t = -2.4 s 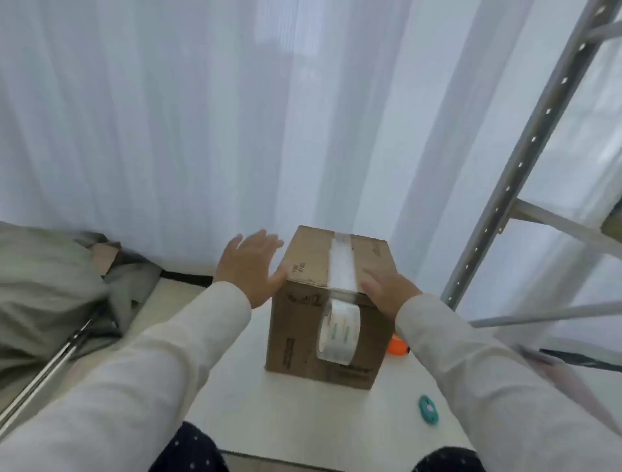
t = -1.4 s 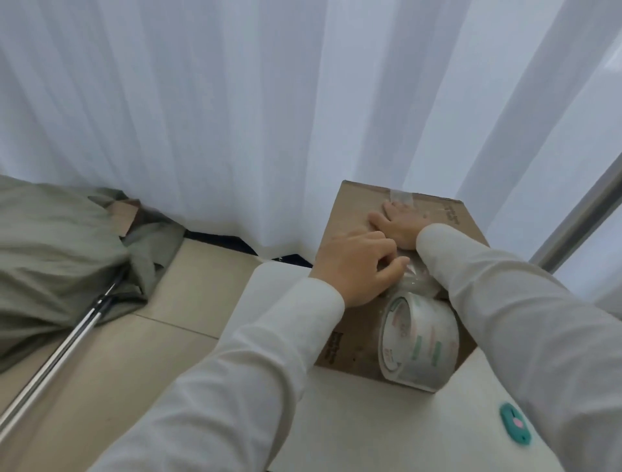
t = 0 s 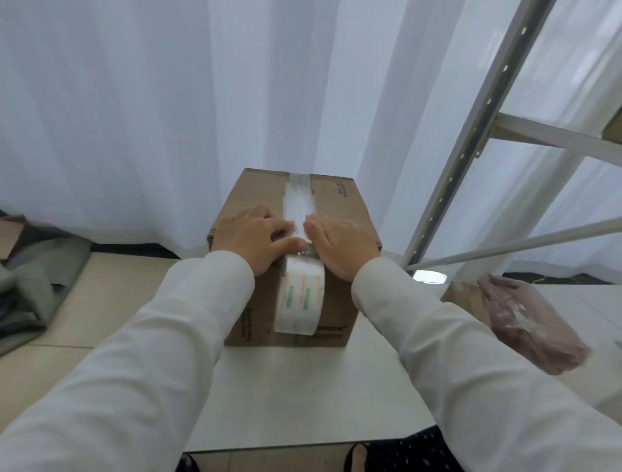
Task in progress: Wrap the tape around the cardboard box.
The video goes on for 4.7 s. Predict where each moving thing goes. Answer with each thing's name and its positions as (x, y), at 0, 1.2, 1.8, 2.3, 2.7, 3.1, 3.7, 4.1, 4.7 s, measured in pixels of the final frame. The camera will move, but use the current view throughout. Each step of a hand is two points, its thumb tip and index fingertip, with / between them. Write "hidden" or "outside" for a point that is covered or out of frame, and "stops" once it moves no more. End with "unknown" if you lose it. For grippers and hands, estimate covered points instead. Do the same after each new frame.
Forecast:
clear packing tape roll: (299, 300) (304, 301) (297, 314) (297, 311) (297, 313) (295, 314) (300, 322) (308, 323) (300, 322)
left hand: (308, 233)/(295, 214) (303, 233)/(305, 209) (310, 237)/(305, 211) (318, 246)/(305, 213) (315, 244)/(305, 211) (317, 256)/(306, 212) (320, 251)/(305, 214) (321, 252)/(307, 215) (322, 262)/(306, 212)
right hand: (310, 216)/(305, 220) (292, 246)/(274, 271) (293, 250)/(273, 277) (291, 261)/(271, 278) (291, 263)/(272, 301) (291, 267)/(272, 293) (293, 270)/(278, 297) (290, 278)/(278, 306) (282, 280)/(266, 316)

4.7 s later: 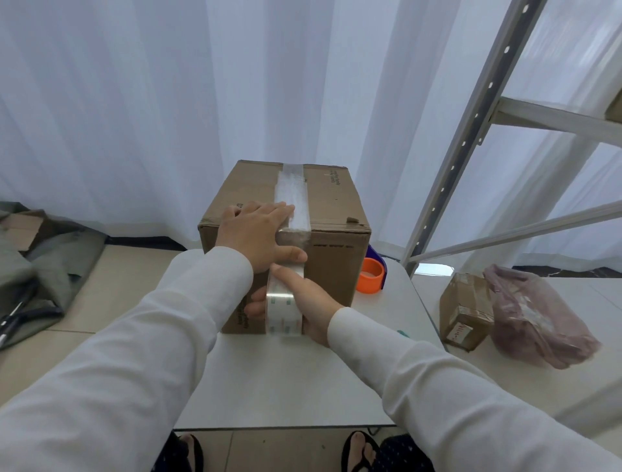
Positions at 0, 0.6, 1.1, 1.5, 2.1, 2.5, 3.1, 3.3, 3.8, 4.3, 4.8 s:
clear packing tape roll: (284, 307) (282, 320) (282, 321) (285, 324) (286, 322) (283, 323) (289, 321) (287, 319) (289, 324) (288, 320) (287, 326)
left hand: (309, 250)/(295, 201) (308, 248)/(295, 200) (299, 235)/(293, 199) (301, 234)/(293, 198) (302, 253)/(293, 201) (309, 257)/(290, 213) (311, 258)/(293, 202) (310, 257)/(293, 205) (308, 267)/(292, 204) stops
right hand: (269, 267)/(252, 301) (265, 289)/(259, 319) (279, 272)/(259, 303) (282, 274)/(258, 322) (282, 270)/(261, 315) (283, 269)/(259, 307) (275, 275)/(263, 311) (269, 273)/(259, 304) (273, 277)/(263, 305) (267, 275)/(258, 304) (272, 292)/(265, 313)

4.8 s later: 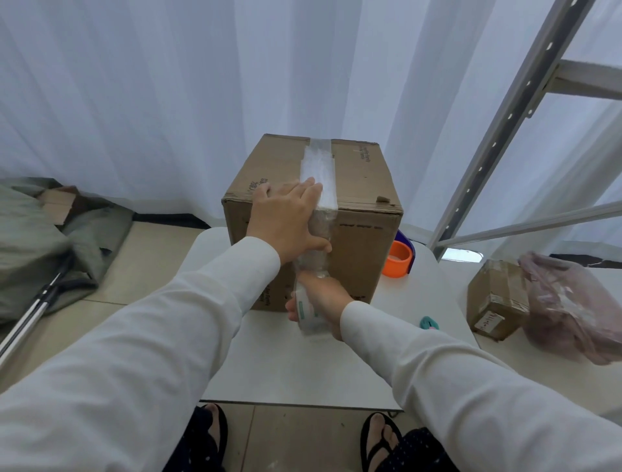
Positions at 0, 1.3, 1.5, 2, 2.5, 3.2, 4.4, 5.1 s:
left hand: (335, 243)/(321, 179) (316, 248)/(322, 178) (321, 249)/(330, 182) (323, 252)/(330, 187) (324, 253)/(331, 185) (294, 269)/(318, 193) (304, 268)/(315, 200) (296, 263)/(314, 200)
right hand: (298, 271)/(290, 292) (293, 268)/(288, 287) (294, 269)/(289, 286) (290, 273)/(283, 283) (289, 276)/(285, 289) (289, 277)/(286, 290) (291, 270)/(283, 280) (299, 267)/(291, 291)

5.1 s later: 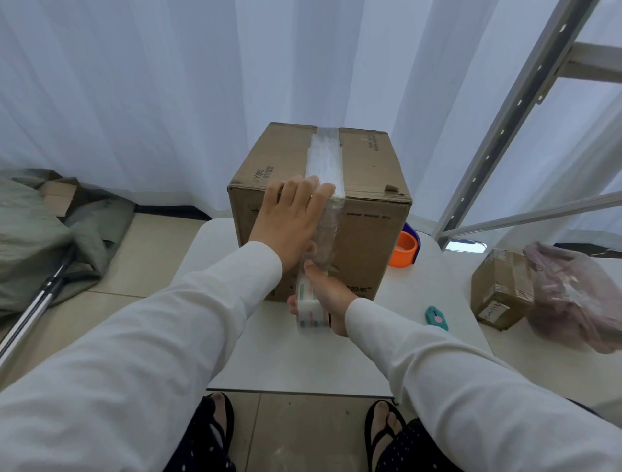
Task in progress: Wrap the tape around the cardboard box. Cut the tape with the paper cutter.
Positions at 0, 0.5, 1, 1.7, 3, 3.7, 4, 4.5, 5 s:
small teal paper cutter: (436, 319) hidden hidden (366, 305) (310, 259) (302, 259) (303, 259) (301, 261) (307, 262)
left hand: (303, 253)/(321, 189) (317, 199)/(313, 191) (307, 268)/(285, 288) (302, 260)/(296, 273) (307, 274)/(306, 280) (306, 267)/(307, 272) stops
right hand: (305, 257)/(296, 282) (340, 264)/(346, 290) (414, 317)/(422, 304) (368, 326)/(357, 309) (306, 257)/(311, 248) (299, 257)/(303, 242) (301, 256)/(305, 241) (303, 258)/(302, 242) (309, 260)/(309, 244)

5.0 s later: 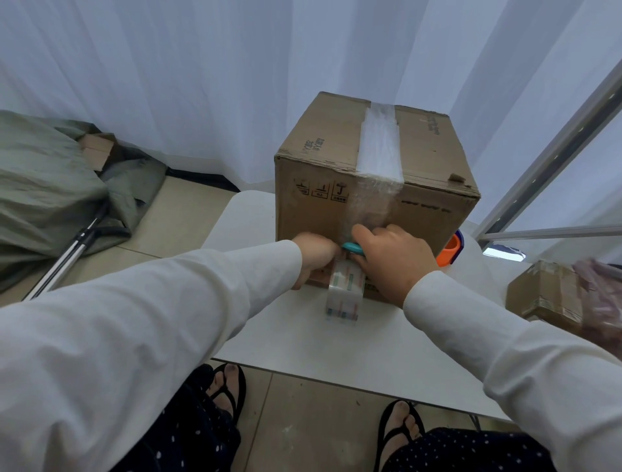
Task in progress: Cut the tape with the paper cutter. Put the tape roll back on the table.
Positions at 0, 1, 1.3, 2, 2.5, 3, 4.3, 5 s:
clear packing tape roll: (345, 291) (345, 290) (332, 292) (343, 309) (362, 314) (403, 320) (512, 188) (396, 141)
small teal paper cutter: (354, 248) (369, 248) (390, 256) (414, 315) (418, 322) stops
left hand: (342, 254)/(345, 257) (343, 247)/(343, 261) (333, 250)/(334, 262) (348, 275)/(351, 280) (362, 280)/(369, 285) (382, 282)/(401, 284) (448, 115)/(459, 157) (399, 106)/(403, 119)
right hand: (350, 246)/(351, 228) (362, 246)/(368, 234) (383, 254)/(387, 242) (405, 319)/(416, 305) (381, 270)/(379, 294) (410, 311)/(399, 290) (540, 149)/(535, 128) (422, 104)/(402, 85)

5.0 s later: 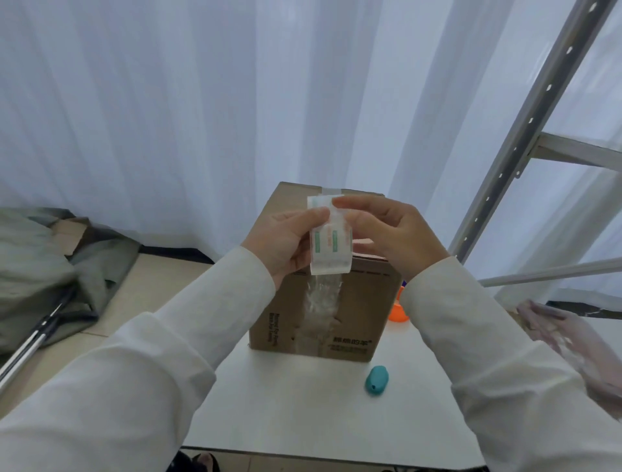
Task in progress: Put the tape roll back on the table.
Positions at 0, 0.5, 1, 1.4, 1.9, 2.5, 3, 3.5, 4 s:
clear packing tape roll: (330, 236) (334, 226) (345, 226) (340, 226) (342, 228) (338, 227) (339, 233) (342, 246) (342, 237)
left hand: (331, 210)/(333, 220) (343, 215)/(353, 215) (357, 221)/(363, 217) (347, 221)/(338, 229) (339, 227)/(337, 234) (328, 222)/(348, 230) (320, 214)/(339, 221) (338, 221)/(345, 228) (344, 228)/(349, 217)
right hand: (344, 211)/(328, 200) (344, 218)/(339, 227) (351, 226)/(362, 228) (342, 230)/(348, 235) (342, 231)/(341, 237) (350, 225)/(339, 229) (357, 225)/(347, 223) (349, 225)/(342, 229) (344, 237)/(341, 235)

